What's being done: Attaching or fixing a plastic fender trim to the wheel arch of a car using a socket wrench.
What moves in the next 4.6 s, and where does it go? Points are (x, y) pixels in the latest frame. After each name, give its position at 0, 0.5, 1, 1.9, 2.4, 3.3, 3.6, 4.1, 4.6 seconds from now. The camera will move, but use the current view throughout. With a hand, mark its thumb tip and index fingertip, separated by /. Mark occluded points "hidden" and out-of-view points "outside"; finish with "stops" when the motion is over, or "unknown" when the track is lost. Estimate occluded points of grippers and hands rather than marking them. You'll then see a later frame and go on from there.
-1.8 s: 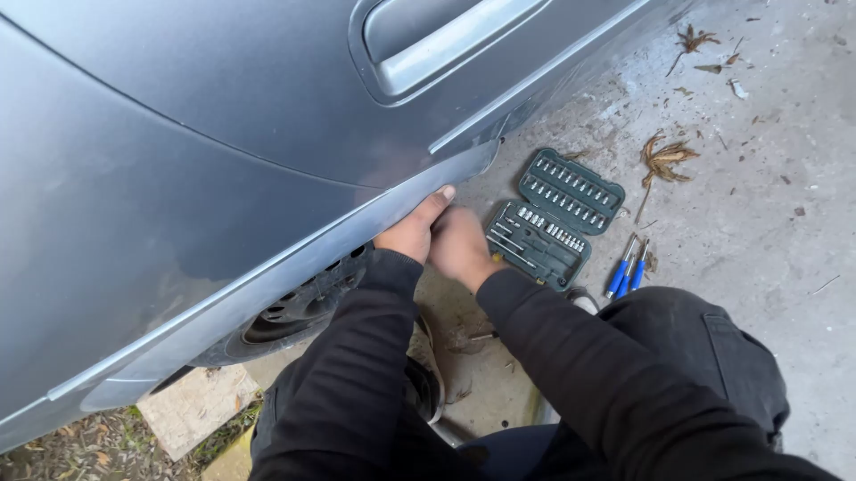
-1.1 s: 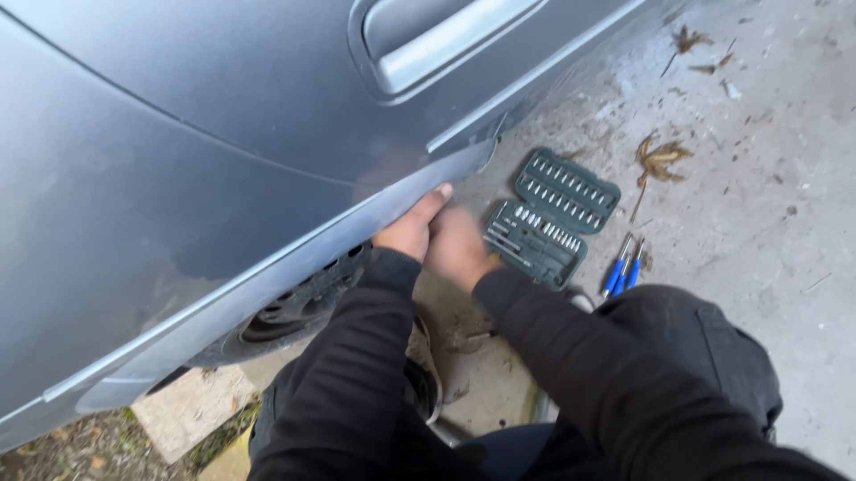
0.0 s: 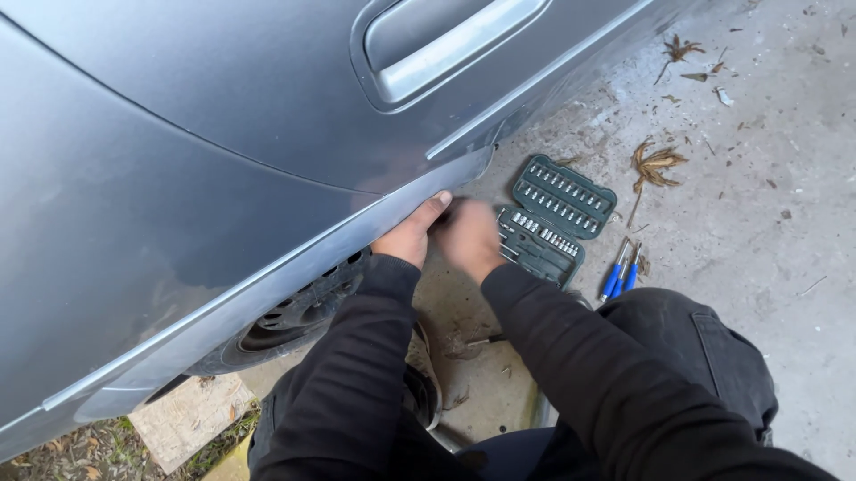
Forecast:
small ratchet socket wrench: (447, 218) (449, 218) (453, 211) (435, 227) (470, 198) (438, 223) (439, 222) (459, 205) (438, 244)
right hand: (434, 220)/(441, 216) (437, 223)/(449, 215) (453, 214)/(457, 206) (424, 230)/(431, 231) (460, 199)/(473, 194) (426, 222)/(434, 218) (425, 232)/(430, 228) (450, 213)/(462, 208) (431, 261)/(442, 246)

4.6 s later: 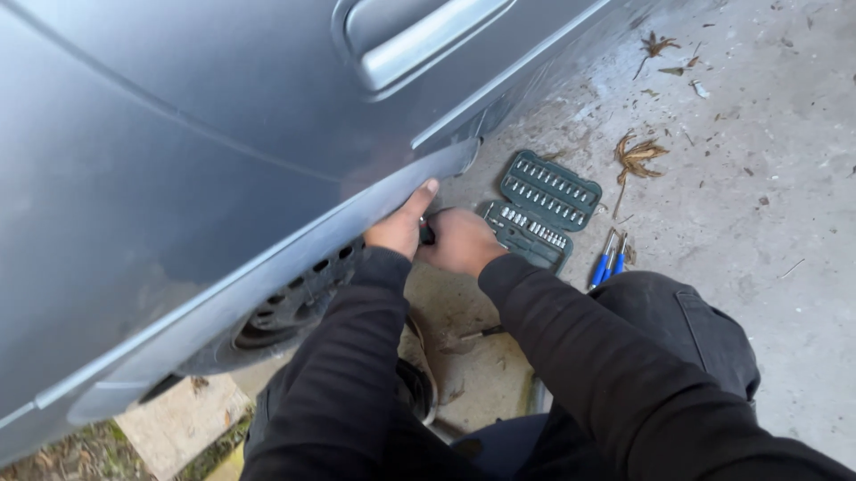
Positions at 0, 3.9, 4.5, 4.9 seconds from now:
small ratchet socket wrench: (427, 231) (558, 399) (560, 384) (562, 391)
right hand: (420, 248)/(430, 234) (585, 408)/(587, 400) stops

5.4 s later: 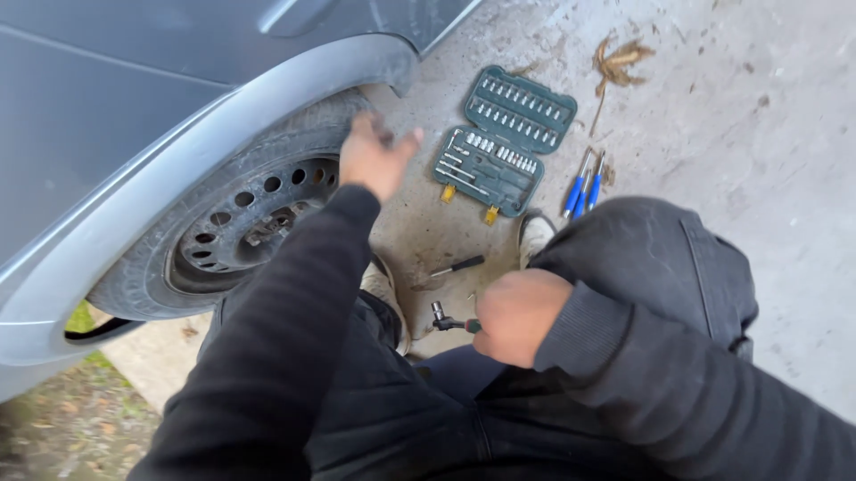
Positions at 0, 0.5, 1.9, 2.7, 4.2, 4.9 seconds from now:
small ratchet socket wrench: (465, 323) (470, 342) (412, 154) (389, 170) (402, 158) (403, 154)
left hand: (420, 139)/(377, 121) (410, 93)/(397, 99) (379, 114)/(382, 104) (377, 107)/(384, 101) (364, 127)/(379, 123) (388, 114)/(405, 116)
right hand: (489, 347)/(509, 338) (488, 354)/(507, 342) (399, 108)/(400, 114) (367, 86)/(364, 105) (414, 90)/(408, 106) (412, 85)/(409, 101)

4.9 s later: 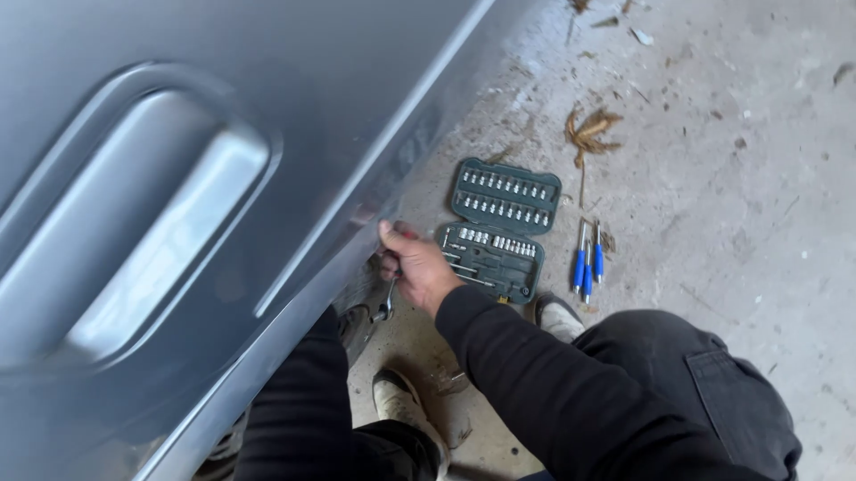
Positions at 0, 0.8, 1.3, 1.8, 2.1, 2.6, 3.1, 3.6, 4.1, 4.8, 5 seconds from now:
small ratchet socket wrench: (392, 285) (401, 274) (398, 274) (384, 270) (381, 272) (394, 282) (395, 284) stops
left hand: (366, 237)/(382, 231) (368, 241)/(388, 237) (348, 253)/(370, 247) (337, 187)/(366, 185) (332, 199)/(362, 194) (324, 211)/(351, 201) (328, 212)/(355, 199) (328, 215)/(351, 205) (334, 216)/(350, 210) (329, 209)/(344, 198) (335, 205)/(350, 192)
right hand: (384, 220)/(384, 230) (392, 212)/(388, 213) (395, 213)/(389, 214) (383, 202)/(376, 212) (385, 198)/(370, 215) (386, 215)/(378, 217) (377, 224)/(385, 206) (383, 234)/(386, 221) (371, 251)/(379, 217) stops

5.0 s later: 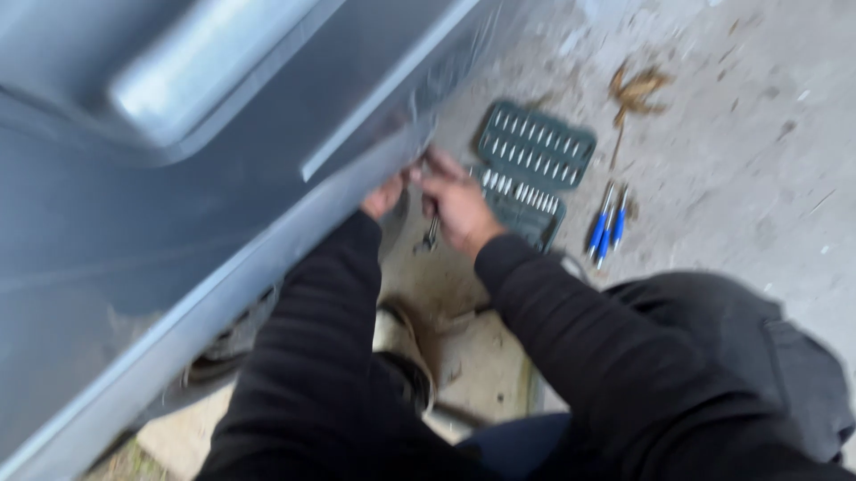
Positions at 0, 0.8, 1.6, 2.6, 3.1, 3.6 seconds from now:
small ratchet socket wrench: (435, 222) (587, 359) (502, 328) (444, 375) (444, 365) (413, 255)
left hand: (377, 127)/(393, 116) (356, 145)/(379, 146) (377, 319)/(384, 285) (430, 356)/(427, 344) (423, 340)/(417, 330) (408, 241)/(394, 225)
right hand: (417, 173)/(421, 143) (528, 410)/(518, 399) (534, 344)/(513, 294) (443, 406)/(435, 386) (434, 401)/(437, 378) (420, 291)/(413, 276)

